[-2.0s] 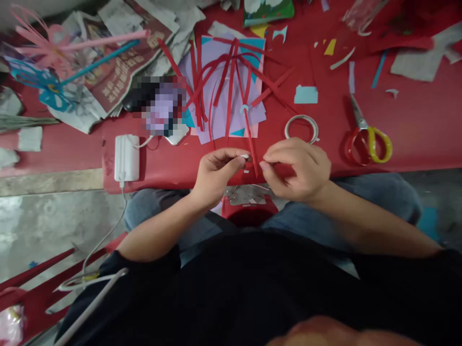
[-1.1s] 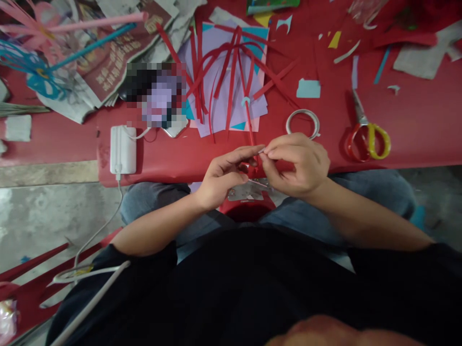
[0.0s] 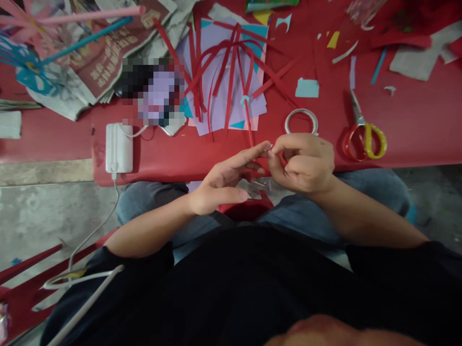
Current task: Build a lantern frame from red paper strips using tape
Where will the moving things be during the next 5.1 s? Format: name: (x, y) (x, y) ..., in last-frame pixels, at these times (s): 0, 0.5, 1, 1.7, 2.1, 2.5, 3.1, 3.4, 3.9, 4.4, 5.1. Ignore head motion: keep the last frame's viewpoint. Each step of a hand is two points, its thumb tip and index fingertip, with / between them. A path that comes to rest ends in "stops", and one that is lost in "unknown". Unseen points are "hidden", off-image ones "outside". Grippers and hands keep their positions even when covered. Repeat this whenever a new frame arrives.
red paper strip lantern frame: (232, 72) (232, 72) (232, 72) (217, 72) (200, 38) (198, 5) (185, 42) (183, 46) (186, 51) (225, 124) (225, 123)
left hand: (253, 199)/(268, 147) (251, 194)/(263, 143) (212, 131)/(216, 122) (216, 108)/(205, 86) (220, 126)/(195, 85) (226, 140)/(202, 100) (218, 131)/(182, 114) (234, 142)/(198, 121) (230, 141)/(203, 120) (241, 150)/(213, 127) (248, 154)/(227, 131)
right hand: (271, 154)/(280, 168) (271, 149)/(269, 150) (259, 173)/(246, 183) (243, 135)/(248, 136) (248, 152)/(257, 156) (252, 153)/(260, 159) (246, 159)/(254, 161) (245, 160)/(252, 163) (243, 162)/(249, 164) (243, 156)/(254, 141) (251, 153)/(249, 144)

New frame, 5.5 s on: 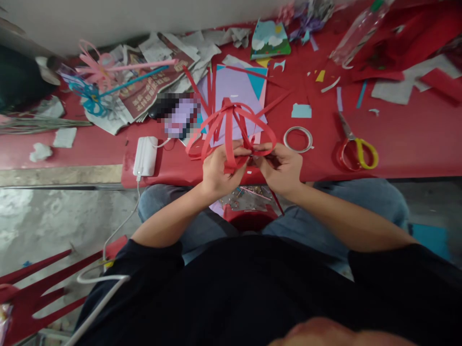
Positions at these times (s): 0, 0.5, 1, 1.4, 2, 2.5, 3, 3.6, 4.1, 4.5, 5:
left hand: (245, 161)/(239, 144) (247, 157)/(246, 150) (250, 163)/(245, 154) (249, 163)/(239, 161) (243, 159)/(235, 154) (248, 165)/(244, 163) (247, 165)/(243, 159) (236, 152)/(224, 144) (244, 161)/(230, 150) (248, 162)/(234, 149) (249, 158)/(232, 141)
right hand: (252, 158)/(252, 149) (253, 157)/(251, 152) (252, 157)/(254, 153) (252, 159)/(254, 155) (251, 160)/(254, 156) (252, 161)/(254, 156) (248, 165)/(252, 151) (241, 172)/(253, 156) (245, 167)/(257, 151) (246, 165)/(258, 149) (247, 160)/(255, 159)

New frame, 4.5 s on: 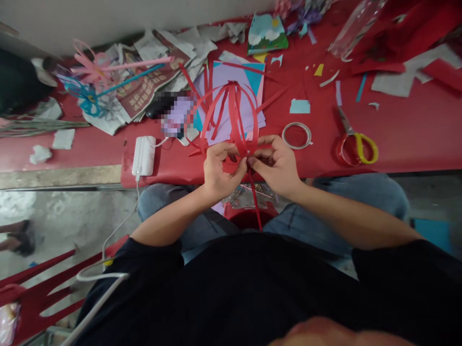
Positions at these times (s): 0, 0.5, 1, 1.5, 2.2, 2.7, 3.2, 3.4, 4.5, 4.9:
red paper strip lantern frame: (232, 121) (233, 124) (237, 114) (244, 124) stops
left hand: (245, 160)/(231, 146) (246, 156)/(228, 139) (233, 138)/(216, 121) (245, 145)/(239, 114) (248, 152)/(245, 124) (249, 152)/(246, 122) (247, 154)/(248, 122) (249, 156)/(251, 124) (247, 147)/(249, 123) (251, 147)/(252, 126)
right hand: (243, 162)/(255, 146) (244, 157)/(253, 156) (254, 135)/(263, 121) (247, 115)/(255, 117) (238, 123)/(251, 126) (241, 125)/(251, 128) (246, 125)/(246, 126) (244, 128)/(250, 128) (248, 126)/(247, 125) (247, 135)/(251, 136)

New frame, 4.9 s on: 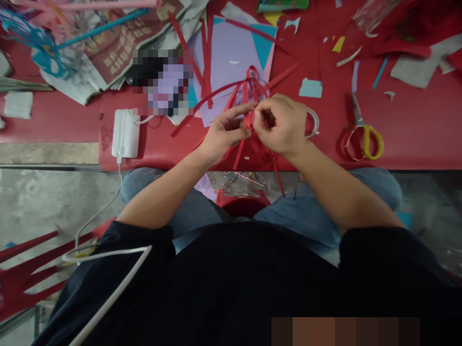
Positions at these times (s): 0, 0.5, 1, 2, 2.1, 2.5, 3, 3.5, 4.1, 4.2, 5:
left hand: (254, 131)/(258, 106) (253, 135)/(251, 104) (256, 133)/(246, 103) (244, 133)/(248, 108) (242, 133)/(247, 108) (241, 131)/(247, 116) (246, 130)/(238, 109) (247, 121)/(236, 111) (247, 118)/(241, 131) (249, 118)/(240, 131) (245, 111)/(236, 122)
right hand: (250, 117)/(255, 118) (255, 125)/(258, 133) (250, 125)/(255, 133) (251, 130)/(246, 132) (249, 132)/(244, 130) (240, 147)/(239, 130) (250, 136)/(245, 131) (247, 133)/(254, 142) (244, 133)/(250, 144) (243, 134)/(249, 144) (267, 145)/(270, 146)

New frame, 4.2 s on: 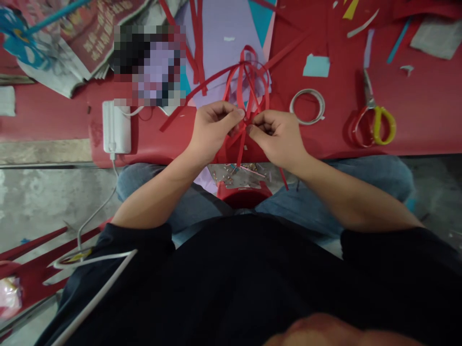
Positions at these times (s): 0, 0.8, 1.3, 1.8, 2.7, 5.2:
scissors with red and yellow handles: (372, 111) (372, 111) hidden hidden (341, 121) (284, 118)
left hand: (246, 103)/(237, 119) (241, 95)/(232, 109) (235, 96)/(226, 111) (241, 96)/(231, 110) (244, 79)/(238, 85) (255, 90)/(252, 97)
right hand: (241, 123)/(247, 133) (267, 134)/(271, 135) (320, 104)/(320, 100) unknown

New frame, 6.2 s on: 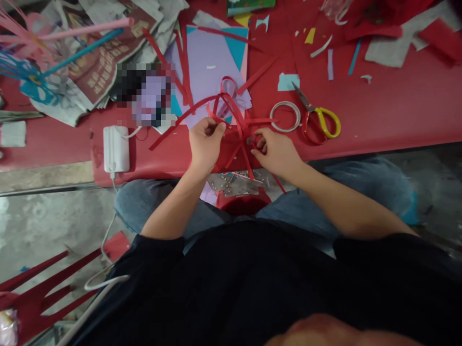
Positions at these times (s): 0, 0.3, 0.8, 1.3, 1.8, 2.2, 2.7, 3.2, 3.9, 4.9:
red paper strip lantern frame: (228, 113) (217, 103) (222, 38) (238, 52) (237, 53) (237, 55) (244, 55) (234, 54) (226, 53) (268, 73)
left hand: (222, 125)/(222, 129) (223, 114)/(218, 119) (229, 124)/(233, 117) (237, 129)/(240, 124) (241, 135)/(238, 129) (240, 133)/(239, 128) (248, 135)/(249, 125) (249, 129)/(240, 112) (243, 123)/(230, 105) (248, 126)/(240, 113)
right hand: (254, 153)/(253, 138) (245, 145)/(251, 127) (247, 143)/(257, 116) (251, 140)/(255, 140) (251, 142)/(252, 142) (253, 143)/(251, 139) (251, 141)/(252, 134) (251, 140)/(250, 134) (250, 144)/(256, 125) (258, 132)/(263, 128)

